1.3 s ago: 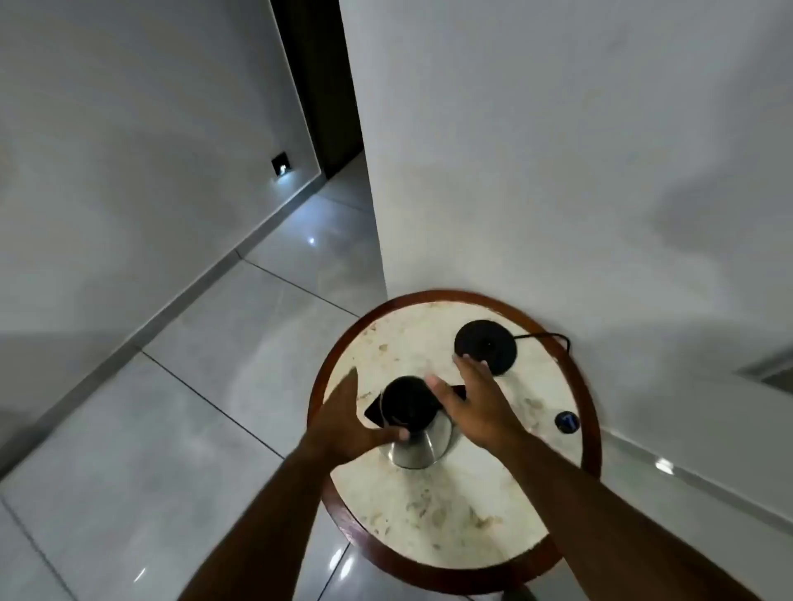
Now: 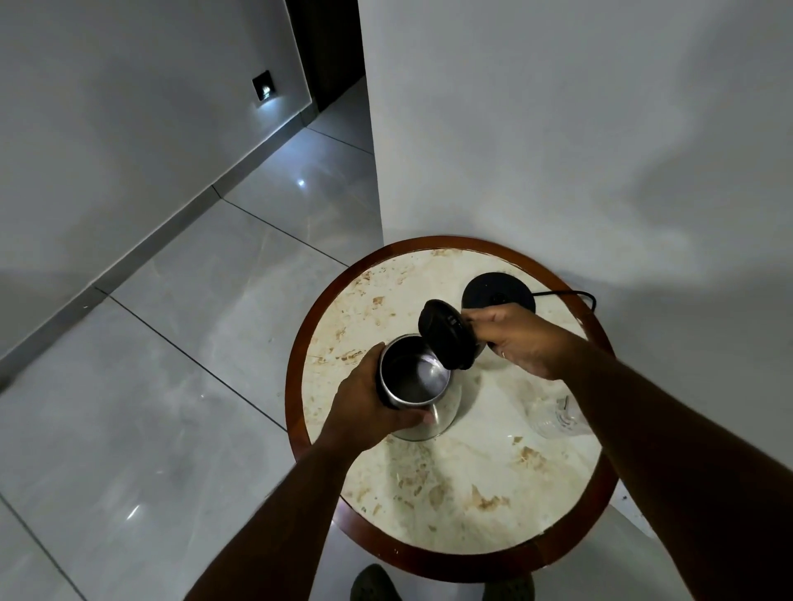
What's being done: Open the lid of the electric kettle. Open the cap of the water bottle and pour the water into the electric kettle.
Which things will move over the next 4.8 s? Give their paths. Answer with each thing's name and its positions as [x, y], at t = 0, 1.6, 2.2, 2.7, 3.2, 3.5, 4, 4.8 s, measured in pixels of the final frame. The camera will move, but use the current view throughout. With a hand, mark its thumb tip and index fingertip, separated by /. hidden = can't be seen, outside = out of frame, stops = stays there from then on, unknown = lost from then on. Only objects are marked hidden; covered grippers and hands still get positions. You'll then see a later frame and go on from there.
clear plastic water bottle: [564, 413] [570, 411] [571, 404] [573, 408] [581, 414] [530, 414] [477, 430] [516, 435]
dark blue bottle cap: hidden hidden [606, 386] [579, 431] stops
left hand: [431, 419]/[408, 349] [569, 428]/[563, 400] [568, 427]/[566, 385] [570, 437]/[566, 393] [604, 437]/[582, 395] [485, 427]/[478, 419] [433, 414]/[379, 340] [424, 415]/[387, 346]

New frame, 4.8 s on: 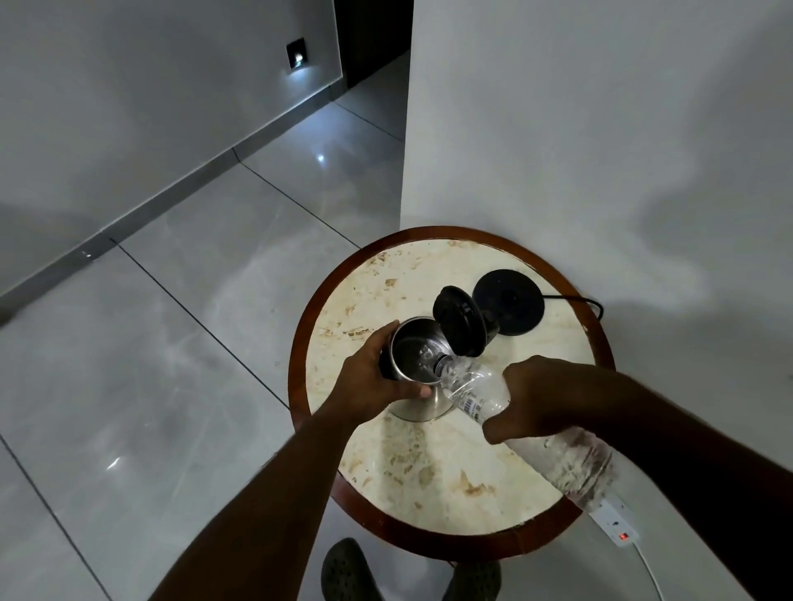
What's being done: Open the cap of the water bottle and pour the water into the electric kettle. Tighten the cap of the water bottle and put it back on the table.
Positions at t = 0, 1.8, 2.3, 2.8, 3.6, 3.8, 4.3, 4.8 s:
clear plastic water bottle: [520, 421] hidden [434, 368] [461, 391] [543, 418] [549, 415] [560, 409] [540, 415]
dark blue bottle cap: [565, 432] [565, 432] [565, 432] [565, 432] [567, 420] [568, 417] [570, 405] [548, 416]
left hand: [429, 394]/[399, 325] [422, 374]/[401, 325] [422, 388]/[397, 325] [434, 390]/[408, 330] [565, 432]/[548, 386] [570, 432]/[557, 383] [585, 435]/[592, 386] [567, 443]/[577, 399]

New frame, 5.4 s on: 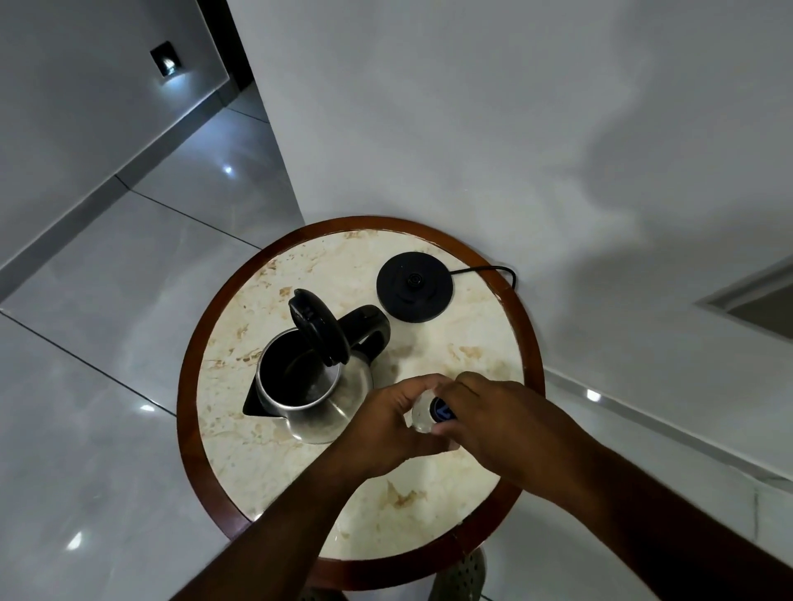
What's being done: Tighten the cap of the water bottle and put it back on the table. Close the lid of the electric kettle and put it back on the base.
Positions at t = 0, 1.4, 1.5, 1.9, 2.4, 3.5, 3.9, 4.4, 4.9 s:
steel electric kettle with black lid: [315, 375] [315, 375] [315, 375] [311, 379] [314, 382] [390, 235] [428, 246] [424, 244] [421, 247]
clear plastic water bottle: [426, 414] [472, 364] stops
dark blue bottle cap: [442, 410] [488, 339] stops
left hand: [461, 438]/[460, 386] [310, 444]/[269, 465] [286, 424]/[238, 411] [310, 423]/[275, 336] [288, 421]/[268, 337] [392, 255]/[384, 166] [431, 258]/[430, 185] [422, 252]/[425, 184] [418, 254]/[417, 184]
right hand: [440, 420]/[418, 382] [472, 260]/[494, 238] [408, 267]/[419, 246] [284, 346]/[305, 310] [297, 368]/[319, 318] [449, 212]/[445, 195] [487, 227]/[485, 217] [476, 225]/[479, 212] [469, 228]/[471, 214]

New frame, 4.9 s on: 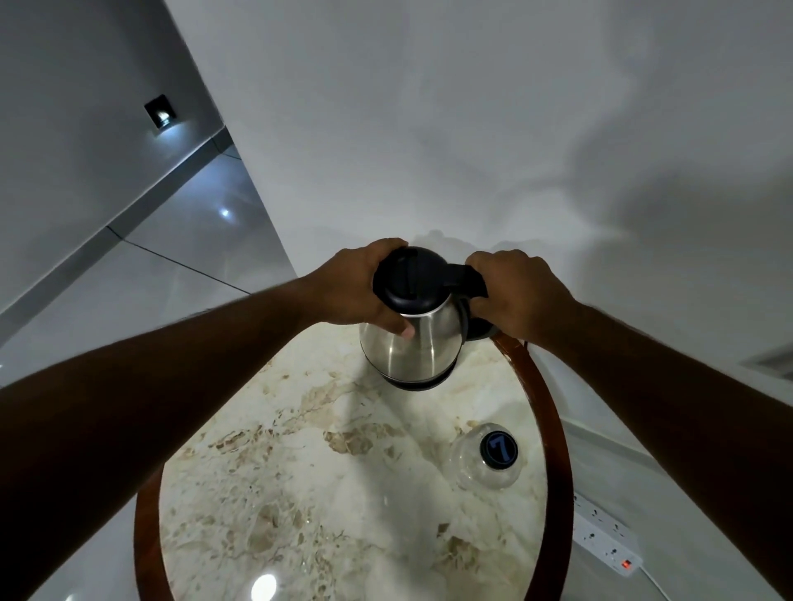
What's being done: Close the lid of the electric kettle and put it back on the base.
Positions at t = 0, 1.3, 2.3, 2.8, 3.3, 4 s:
left hand: [410, 331]/[408, 245] [425, 339]/[422, 250] [420, 335]/[394, 247] [401, 327]/[393, 264] [400, 327]/[395, 268] [398, 323]/[388, 271]
right hand: [470, 295]/[471, 278] [486, 308]/[487, 286] [470, 320]/[490, 270] [465, 325]/[489, 277] [463, 332]/[492, 276] [460, 339]/[492, 275]

